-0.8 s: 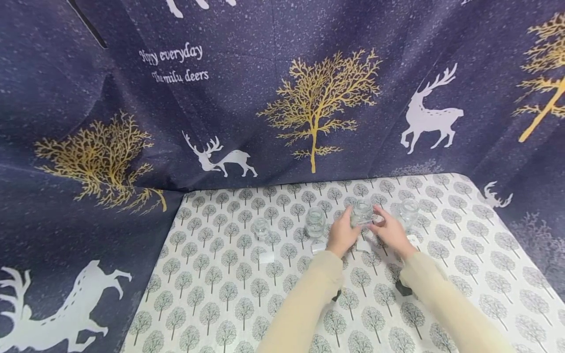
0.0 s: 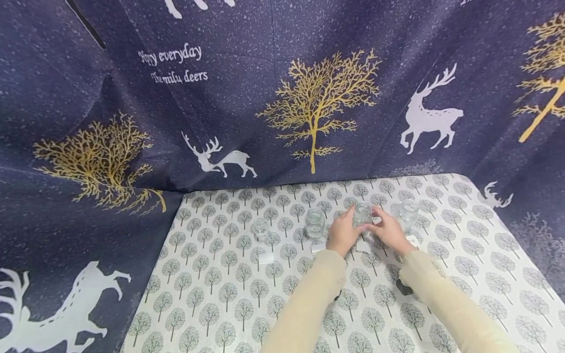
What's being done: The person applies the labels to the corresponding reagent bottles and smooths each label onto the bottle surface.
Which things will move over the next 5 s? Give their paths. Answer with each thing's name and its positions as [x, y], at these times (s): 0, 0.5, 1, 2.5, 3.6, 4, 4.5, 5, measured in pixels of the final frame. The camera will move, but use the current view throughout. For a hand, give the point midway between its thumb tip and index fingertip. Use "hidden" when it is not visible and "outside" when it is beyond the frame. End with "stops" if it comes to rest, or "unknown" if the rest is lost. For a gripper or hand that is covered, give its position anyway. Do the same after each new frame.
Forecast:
left hand: [360, 215] [357, 216] [356, 218] [357, 217] [359, 218] [355, 217] [365, 209] [384, 229]
right hand: [368, 217] [370, 217] [370, 218] [371, 217] [369, 218] [376, 216] [396, 217] [417, 227]

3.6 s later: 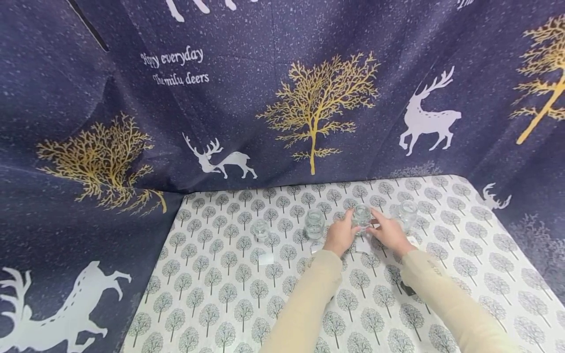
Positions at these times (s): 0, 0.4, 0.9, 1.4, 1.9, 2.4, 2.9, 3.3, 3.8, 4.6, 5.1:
left hand: [358, 218] [355, 217] [364, 210] [383, 229] [394, 244] [395, 248] [399, 250] [406, 251] stops
right hand: [368, 218] [376, 216] [395, 218] [416, 227] [413, 237] [410, 239] [411, 241] [414, 240] stops

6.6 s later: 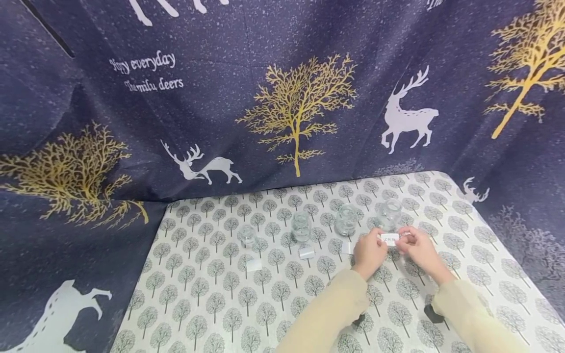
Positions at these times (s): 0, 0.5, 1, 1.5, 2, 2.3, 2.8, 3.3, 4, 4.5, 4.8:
small sticker label: [389, 239] [389, 244] [388, 243] [386, 241] [386, 243] [387, 246] [387, 248] stops
right hand: [397, 239] [396, 241] [393, 244] [390, 241] [390, 241] [390, 245] [391, 246] [390, 244] [389, 249] stops

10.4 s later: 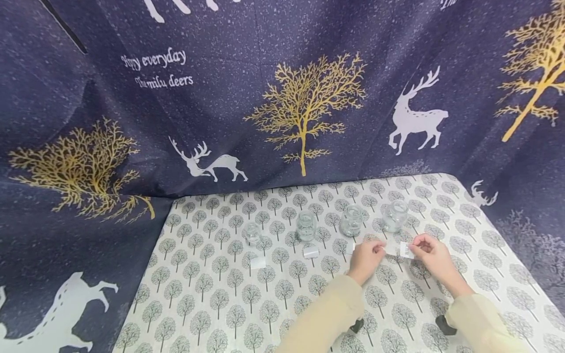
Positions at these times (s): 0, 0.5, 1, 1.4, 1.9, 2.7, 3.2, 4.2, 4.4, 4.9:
small sticker label: [392, 250] [391, 249] [395, 250] [396, 253] [395, 248] [399, 237] [398, 230] stops
white label backing paper: [406, 251] [405, 252] [402, 258] [401, 262] [390, 257] stops
left hand: [386, 248] [386, 247] [396, 248] [394, 257] [391, 254] [394, 239] [396, 236] [390, 227] [391, 222] [394, 224]
right hand: [412, 247] [409, 248] [401, 252] [396, 257] [401, 247] [408, 236] [407, 229] [408, 221] [407, 218] [403, 218]

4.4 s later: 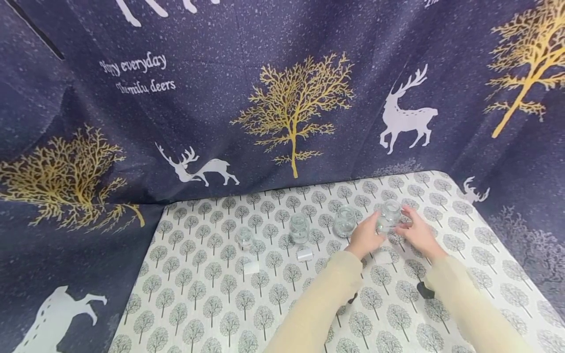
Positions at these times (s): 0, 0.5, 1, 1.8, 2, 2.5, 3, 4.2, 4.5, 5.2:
right hand: [400, 217] [395, 218] [396, 223] [395, 223] [396, 223] [398, 223] [390, 223] [396, 219] [397, 219] [400, 215]

